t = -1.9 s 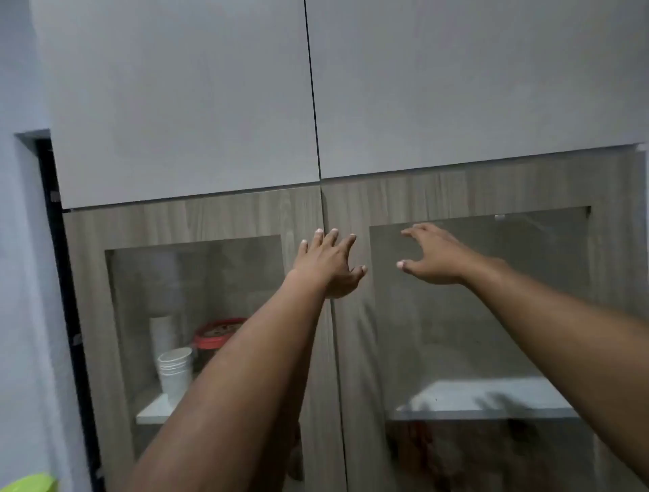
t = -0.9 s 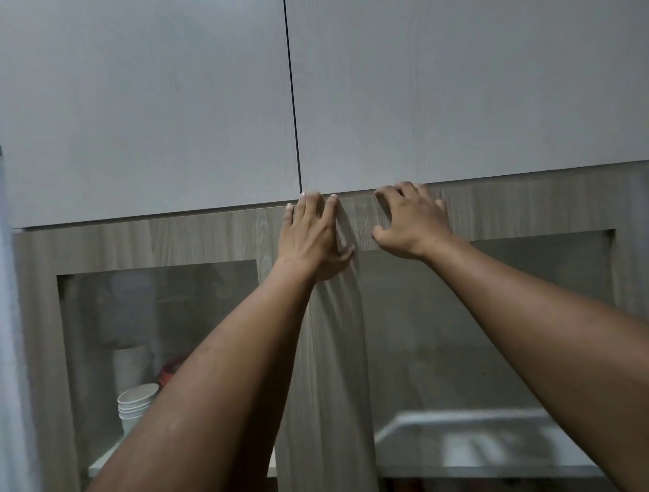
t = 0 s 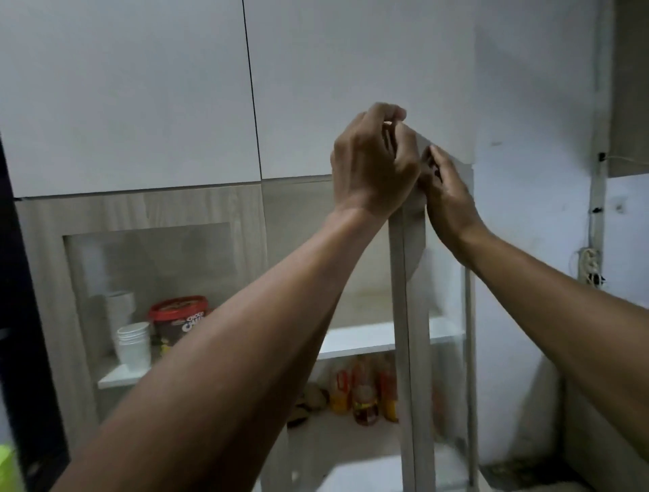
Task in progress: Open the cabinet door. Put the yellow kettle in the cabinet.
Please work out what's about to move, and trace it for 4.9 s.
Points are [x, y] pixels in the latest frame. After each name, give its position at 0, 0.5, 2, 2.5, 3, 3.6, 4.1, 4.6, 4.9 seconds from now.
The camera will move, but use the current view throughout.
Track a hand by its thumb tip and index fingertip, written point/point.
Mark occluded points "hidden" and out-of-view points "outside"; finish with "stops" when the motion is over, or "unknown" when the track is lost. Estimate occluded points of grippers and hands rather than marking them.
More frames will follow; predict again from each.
wood-framed glass cabinet door: [431, 340] [613, 373] [589, 365] stops
yellow plastic kettle: [7, 470] [7, 470] [7, 470] [7, 470] [7, 470] outside outside [126, 455] [264, 408]
green-lidded translucent kettle: hidden hidden hidden outside outside outside outside outside [168, 435]
left hand: [393, 126]/[399, 119] outside [518, 329]/[504, 282] [192, 409]/[183, 357] outside outside outside [37, 446]/[43, 462] [183, 375]/[183, 394]
right hand: [420, 161]/[426, 144] outside [631, 293]/[641, 237] [257, 375]/[256, 334] [55, 460]/[65, 431] outside/[1, 482] outside [114, 415]/[127, 413] [235, 357]/[251, 360]

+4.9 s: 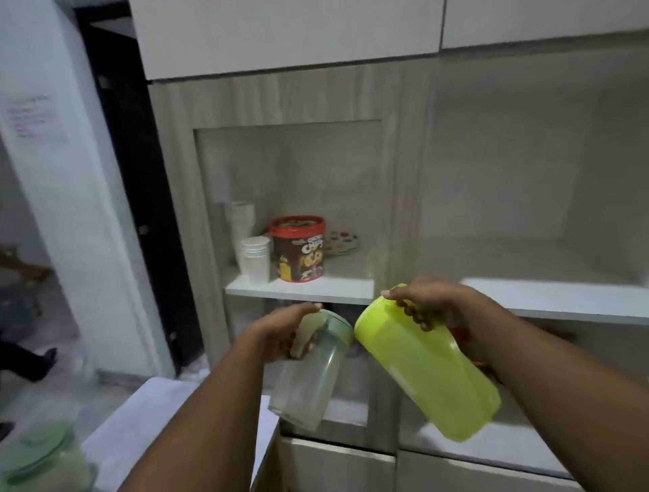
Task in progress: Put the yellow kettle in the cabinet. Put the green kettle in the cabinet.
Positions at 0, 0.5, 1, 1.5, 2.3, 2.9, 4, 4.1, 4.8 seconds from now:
yellow plastic kettle: [426, 367] [648, 241] [594, 216] [570, 207] stops
green-lidded translucent kettle: [311, 369] [527, 245] [530, 220] [517, 221] [526, 216] hidden hidden hidden hidden
green-lidded translucent kettle: [39, 461] [39, 461] [39, 461] [39, 461] [39, 461] [39, 461] [47, 460] [54, 462] [339, 363]
green-lidded translucent kettle: outside outside outside outside outside outside outside outside [270, 416]
left hand: [325, 306]/[321, 326] [524, 222]/[529, 232] [536, 214]/[539, 219] [540, 209]/[532, 218] [517, 206]/[501, 207] [267, 289]/[262, 301] outside outside [266, 345]/[272, 375]
right hand: [382, 296]/[403, 304] outside [612, 182]/[607, 195] [583, 184]/[573, 201] [541, 196]/[533, 196] [301, 262]/[303, 269] [58, 484]/[61, 482] [63, 475]/[68, 478] [316, 331]/[330, 335]

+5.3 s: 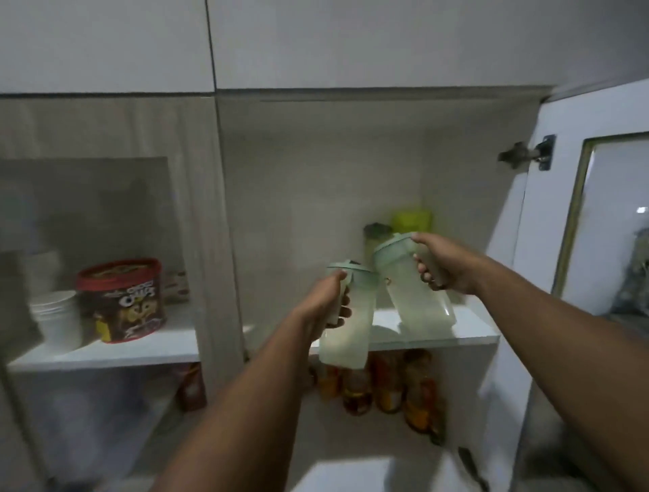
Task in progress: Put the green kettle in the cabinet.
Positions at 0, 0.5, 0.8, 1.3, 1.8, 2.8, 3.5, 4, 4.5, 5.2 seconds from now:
green-lidded translucent kettle: [414, 284] [352, 249] stops
green-lidded translucent kettle: [350, 315] [319, 259] [322, 253] stops
green-lidded translucent kettle: hidden hidden hidden hidden hidden hidden outside outside [390, 303] [295, 259]
green-lidded translucent kettle: hidden hidden hidden hidden hidden hidden hidden outside [320, 339] [276, 275]
left hand: [344, 273]/[351, 294] [321, 258]/[326, 259] [322, 252]/[326, 252] [321, 242]/[311, 252] [273, 289]/[274, 296] unknown
right hand: [410, 235]/[417, 258] [355, 245]/[350, 250] [353, 243]/[348, 249] [353, 238]/[364, 241] [286, 258]/[287, 266] unknown

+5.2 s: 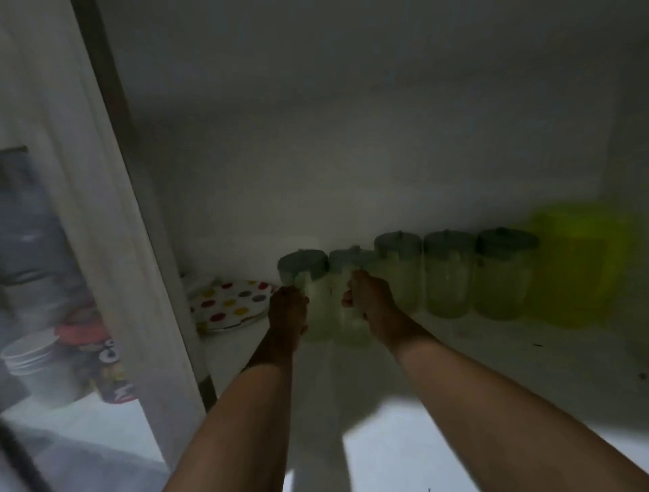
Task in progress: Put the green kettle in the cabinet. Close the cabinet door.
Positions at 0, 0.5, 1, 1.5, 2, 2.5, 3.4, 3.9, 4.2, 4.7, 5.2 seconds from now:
green-lidded translucent kettle: [354, 294] [354, 270] [353, 277] [353, 277] [353, 277] [353, 277] [353, 277] [353, 277] hidden hidden hidden
green-lidded translucent kettle: [315, 331] [314, 271] [309, 274] [309, 274] [309, 274] [309, 274] [309, 274] [309, 274] [309, 274] hidden hidden
right hand: [356, 271]/[345, 286] [348, 259]/[347, 270] [353, 270]/[368, 260] [496, 484]/[511, 407] unknown

